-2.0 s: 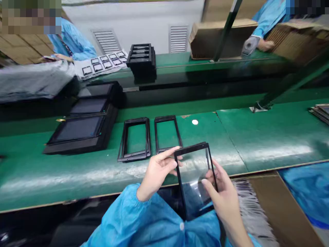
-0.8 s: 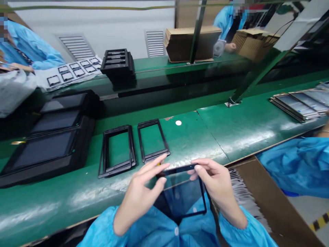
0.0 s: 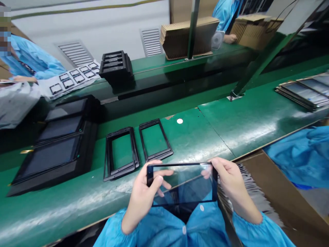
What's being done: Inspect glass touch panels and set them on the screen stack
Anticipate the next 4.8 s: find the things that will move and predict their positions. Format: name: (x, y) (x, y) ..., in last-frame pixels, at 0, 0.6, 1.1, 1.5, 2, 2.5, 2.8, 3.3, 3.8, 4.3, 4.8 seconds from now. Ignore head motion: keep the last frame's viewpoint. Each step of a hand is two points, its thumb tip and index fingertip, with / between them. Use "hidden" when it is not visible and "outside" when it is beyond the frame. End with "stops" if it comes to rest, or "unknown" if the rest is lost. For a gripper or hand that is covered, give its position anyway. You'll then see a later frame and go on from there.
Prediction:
glass touch panel with black border: (182, 184) (184, 188) (174, 194) (184, 196) (185, 194) (191, 184) (189, 181) (187, 181) (195, 167) (196, 164) (190, 173)
left hand: (162, 171)/(157, 163) (171, 173)/(177, 163) (182, 177)/(190, 169) (171, 169)/(177, 165) (169, 170)/(176, 169) (172, 173)/(170, 159) (165, 170)/(162, 159) (171, 167)/(177, 166) (181, 178)/(183, 163) (186, 195)/(183, 161) (178, 170)/(174, 149)
right hand: (210, 157)/(207, 170) (204, 169)/(202, 165) (190, 175)/(187, 167) (206, 158)/(194, 163) (206, 158)/(199, 174) (220, 155)/(211, 150) (215, 164)/(209, 157) (220, 162)/(204, 150) (200, 162)/(204, 146) (202, 160)/(207, 145) (194, 167)/(197, 150)

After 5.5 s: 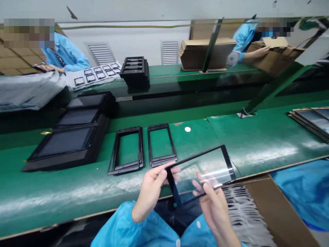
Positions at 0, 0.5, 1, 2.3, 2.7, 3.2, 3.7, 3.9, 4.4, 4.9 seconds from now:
glass touch panel with black border: (202, 175) (200, 176) (197, 184) (122, 144) (71, 103) (82, 102) (83, 99) (82, 95) (85, 100) (85, 100)
glass touch panel with black border: hidden hidden hidden hidden hidden hidden (241, 151) (241, 151) (245, 151) (237, 175)
black plastic bezel frame: (162, 143) (162, 143) (162, 143) (162, 143) (162, 143) (162, 143) (162, 143) (162, 143) (157, 146) (175, 155)
left hand: (167, 167)/(174, 163) (170, 169)/(174, 165) (181, 172)/(185, 169) (121, 148)/(117, 135) (55, 99)/(55, 101) (90, 103)/(86, 100) (97, 105)/(94, 103) (112, 107)/(111, 104) (151, 127)/(149, 125) (154, 137)/(151, 133)
right hand: (204, 181)/(204, 173) (204, 185)/(205, 178) (196, 191)/(196, 185) (166, 170)/(159, 159) unknown

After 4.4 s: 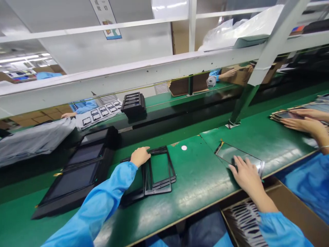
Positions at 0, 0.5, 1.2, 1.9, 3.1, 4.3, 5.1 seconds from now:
glass touch panel with black border: (240, 159) (238, 185) (197, 212) (193, 210) (192, 209) (194, 221) (191, 216)
black plastic bezel frame: (158, 169) (172, 175) (182, 205) (192, 211) (192, 209) (194, 221) (191, 216)
left hand: (152, 151)/(150, 150) (153, 161)/(151, 157) (168, 188)/(168, 174) (171, 192)/(171, 178) (171, 190)/(171, 177) (181, 205)/(184, 188) (168, 197)/(169, 190)
right hand: (230, 164)/(231, 157) (249, 199)/(238, 187) (204, 204)/(208, 186) (204, 206)/(207, 188) (204, 207)/(206, 188) (206, 191)/(200, 192) (221, 189)/(213, 195)

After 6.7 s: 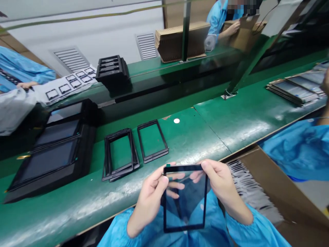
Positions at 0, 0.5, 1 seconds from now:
glass touch panel with black border: (186, 198) (186, 185) (186, 189)
black plastic bezel frame: (186, 198) (186, 185) (186, 189)
left hand: (168, 173)/(174, 163) (167, 172)/(165, 162) (172, 173)/(176, 160)
right hand: (201, 160)/(194, 172) (215, 156)/(206, 151) (203, 168)/(203, 164)

